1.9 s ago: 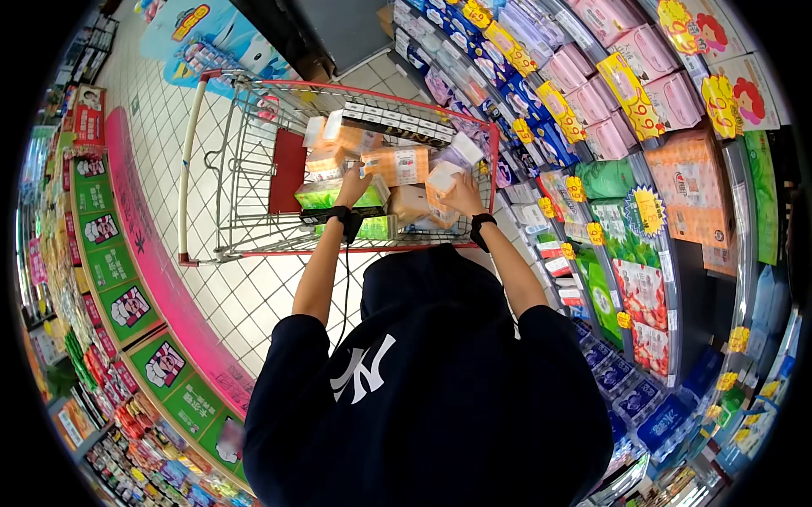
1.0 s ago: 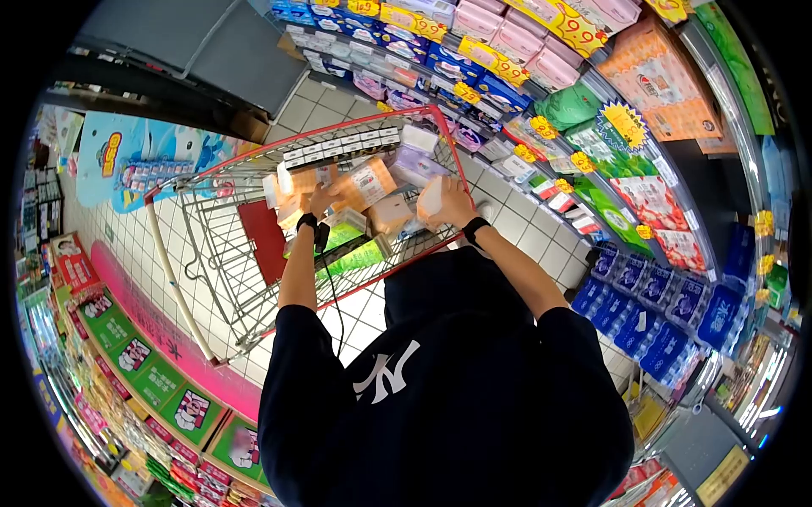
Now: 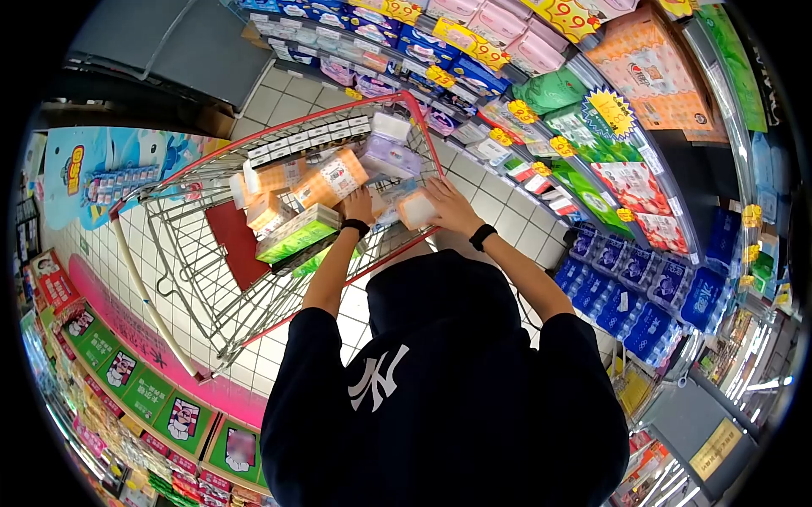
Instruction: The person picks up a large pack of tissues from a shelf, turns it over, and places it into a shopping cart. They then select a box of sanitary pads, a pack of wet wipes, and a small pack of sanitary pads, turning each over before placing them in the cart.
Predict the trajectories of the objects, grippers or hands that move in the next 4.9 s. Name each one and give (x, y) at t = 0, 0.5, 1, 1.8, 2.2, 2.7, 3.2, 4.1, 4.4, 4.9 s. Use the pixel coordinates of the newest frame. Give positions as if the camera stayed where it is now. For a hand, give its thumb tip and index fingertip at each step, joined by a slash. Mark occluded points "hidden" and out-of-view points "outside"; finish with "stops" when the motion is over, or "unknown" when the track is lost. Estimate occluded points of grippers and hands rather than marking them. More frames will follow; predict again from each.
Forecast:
orange tissue pack with white end: (373, 204) (373, 207) (374, 207) (387, 225) (378, 215) stops
orange checked tissue pack: (330, 180) (330, 180) (330, 180) (330, 180) (355, 185) (358, 185) (348, 184) (234, 227) (231, 211) (231, 211)
left hand: (371, 214)/(363, 184) (366, 215)/(361, 190) (367, 215)/(364, 187) (378, 215)/(362, 213) (355, 208)/(330, 200) (357, 225)/(335, 188) (338, 211)/(315, 183) (215, 259)/(206, 250) (240, 250)/(235, 241) (308, 253)/(298, 225)
right hand: (428, 218)/(421, 183) (426, 214)/(425, 181) (423, 213)/(425, 181) (421, 216)/(422, 180) (419, 216)/(421, 178) (417, 216)/(418, 178) (417, 210)/(418, 177) (415, 208)/(419, 177) (416, 206)/(418, 176) (409, 199)/(416, 184)

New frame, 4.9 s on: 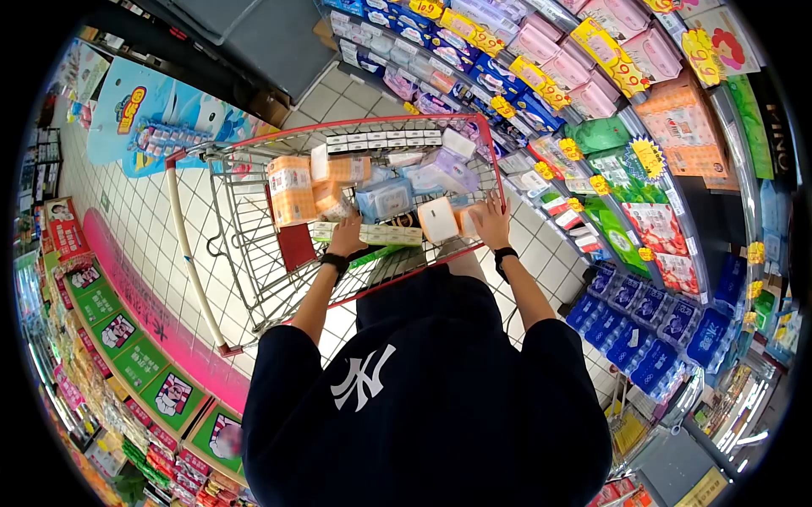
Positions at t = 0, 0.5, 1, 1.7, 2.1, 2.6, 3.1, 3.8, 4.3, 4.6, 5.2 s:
orange tissue pack with white end: (471, 221) (468, 217) (469, 216) (477, 218) (483, 217) stops
long green tissue pack: (368, 234) (393, 253) (399, 253) (430, 272) (485, 315) (485, 315) (485, 315) hidden hidden hidden hidden
long black PINO tissue pack: (362, 252) (389, 231) (390, 232) (401, 236) (415, 238) (409, 260) (409, 260) (409, 260) hidden hidden hidden
left hand: (366, 244)/(360, 217) (367, 266)/(363, 246) (371, 264)/(368, 246) (400, 241)/(393, 243) (430, 221)/(417, 218) (432, 227)/(425, 206) (491, 243)/(479, 224) (577, 239)/(575, 221) (707, 187)/(711, 176) (761, 163)/(765, 146) unknown
right hand: (472, 209)/(480, 197) (475, 207)/(482, 195) (476, 207)/(483, 192) (485, 225)/(495, 206) (493, 240)/(494, 227) (504, 255)/(502, 237) (542, 270)/(543, 255) (601, 287)/(604, 276) (705, 261)/(705, 248) (766, 246)/(771, 233) (780, 186)/(778, 178)

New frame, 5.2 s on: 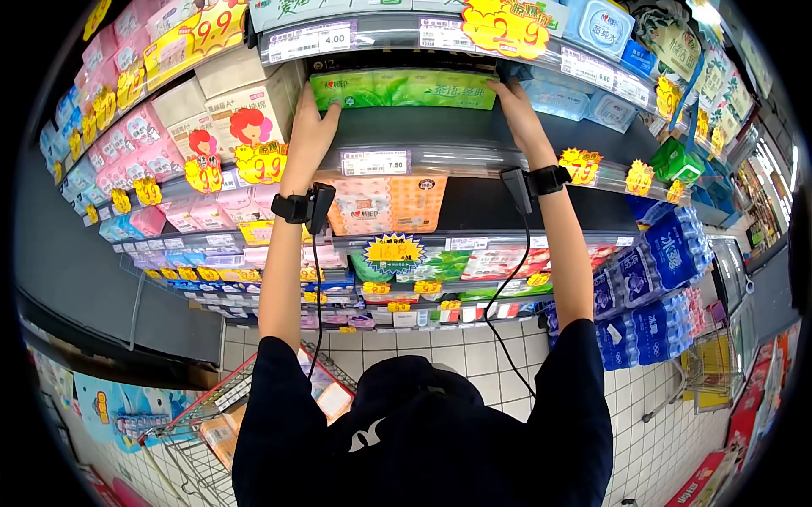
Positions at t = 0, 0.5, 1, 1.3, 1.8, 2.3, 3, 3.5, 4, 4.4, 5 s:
long green tissue pack: (403, 90) (405, 91) (403, 94) (404, 100) (414, 109) (419, 112) (431, 114) (441, 192) (450, 268) (458, 331) (444, 441)
left hand: (336, 97)/(313, 77) (342, 98)/(324, 84) (340, 100)/(319, 87) (335, 105)/(311, 97) (340, 113)/(313, 105) (344, 117)/(310, 114) (333, 133)/(287, 101) (319, 205)/(269, 160) (321, 277)/(254, 230) (318, 353)/(255, 305) (304, 469)/(234, 445)
right hand: (490, 77)/(498, 69) (478, 84)/(487, 74) (476, 85)/(489, 79) (479, 85)/(495, 84) (493, 104)/(519, 102) (492, 117)/(528, 89) (528, 141)/(567, 106) (555, 217)/(618, 174) (573, 274)/(635, 245) (593, 323)/(640, 280) (597, 417)/(642, 347)

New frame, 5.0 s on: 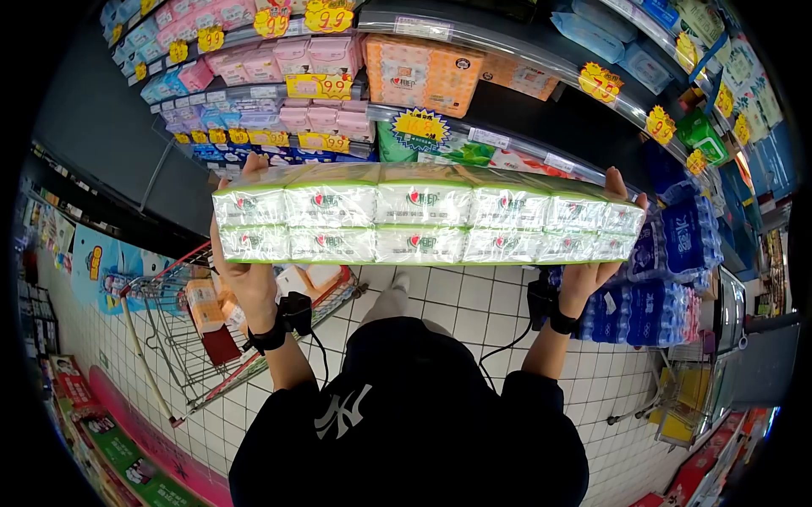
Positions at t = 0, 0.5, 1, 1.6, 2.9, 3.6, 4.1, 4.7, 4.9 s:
orange tissue pack with white end: (292, 280) (292, 280) (292, 280) (292, 280) (292, 280) (292, 280) (296, 298) (296, 295) (293, 290)
long green tissue pack: (425, 215) (395, 266) (332, 240) (229, 250) (249, 284) (263, 277) stops
left hand: (271, 226)/(217, 186) (238, 298)/(195, 260) (196, 306)/(176, 271) (140, 305)/(132, 284) (217, 309)/(219, 307) (227, 300)/(230, 296) (226, 312)/(229, 308) (255, 327)/(254, 326) (264, 324)/(263, 321)
right hand: (592, 239)/(639, 188) (582, 278)/(623, 210) (525, 228)/(527, 200) (338, 213)/(362, 178) (265, 260)/(271, 245) (284, 277)/(284, 267) (288, 282)/(287, 276) (299, 301)/(288, 282) (302, 302)/(293, 284)

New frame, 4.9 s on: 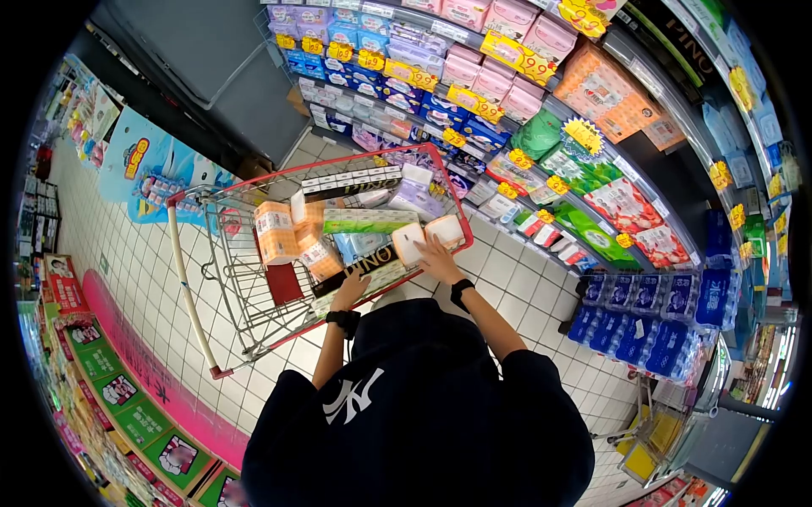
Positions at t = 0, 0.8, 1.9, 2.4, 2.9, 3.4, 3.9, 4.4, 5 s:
orange tissue pack with white end: (444, 233) (444, 231) (464, 230) (464, 230) hidden hidden hidden hidden hidden
left hand: (369, 273)/(362, 269) (411, 262)/(403, 254) (446, 233)/(428, 231) (505, 217)/(495, 208) (599, 154)/(597, 144) (660, 76)/(656, 61) (654, 39)/(645, 18) (656, 43)/(647, 21) (657, 46)/(652, 28)
right hand: (419, 258)/(415, 238) (454, 253)/(452, 240) (593, 238)/(595, 230) (628, 242)/(627, 232) (648, 228)/(646, 216) (696, 173)/(697, 157) (716, 123)/(720, 112) (706, 98)/(705, 92) (698, 105)/(702, 92)

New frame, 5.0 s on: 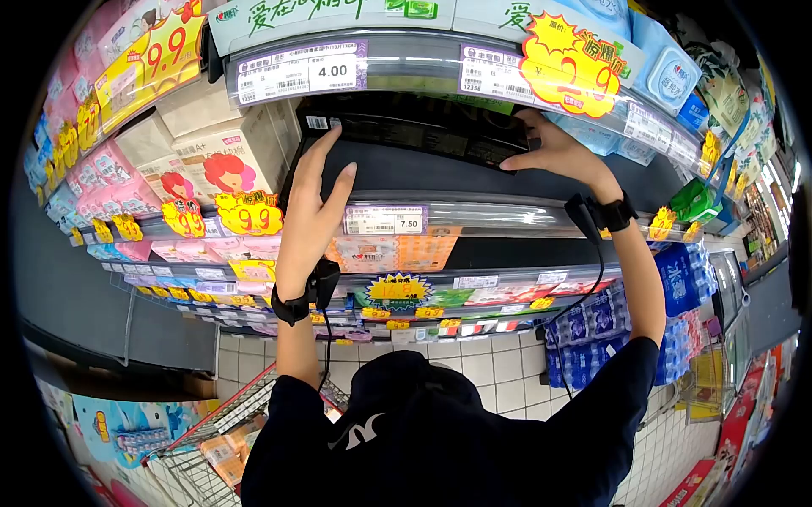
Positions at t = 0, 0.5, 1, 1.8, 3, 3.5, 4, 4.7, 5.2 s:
long black PINO tissue pack: (412, 133) (419, 134) (441, 158) (456, 192) (483, 271) (507, 344) (505, 415) (454, 450) (343, 473)
left hand: (350, 164)/(335, 128) (356, 169)/(348, 131) (334, 159)/(306, 119) (320, 174)/(291, 134) (383, 351)/(313, 278) (420, 445)/(356, 403) outside/(362, 488) outside outside
right hand: (508, 163)/(515, 116) (512, 185)/(535, 124) (545, 213)/(567, 162) (563, 259)/(625, 215) (583, 308)/(649, 253) (599, 365)/(661, 305) (592, 428)/(655, 368) (553, 456)/(604, 399) (438, 493)/(462, 447)

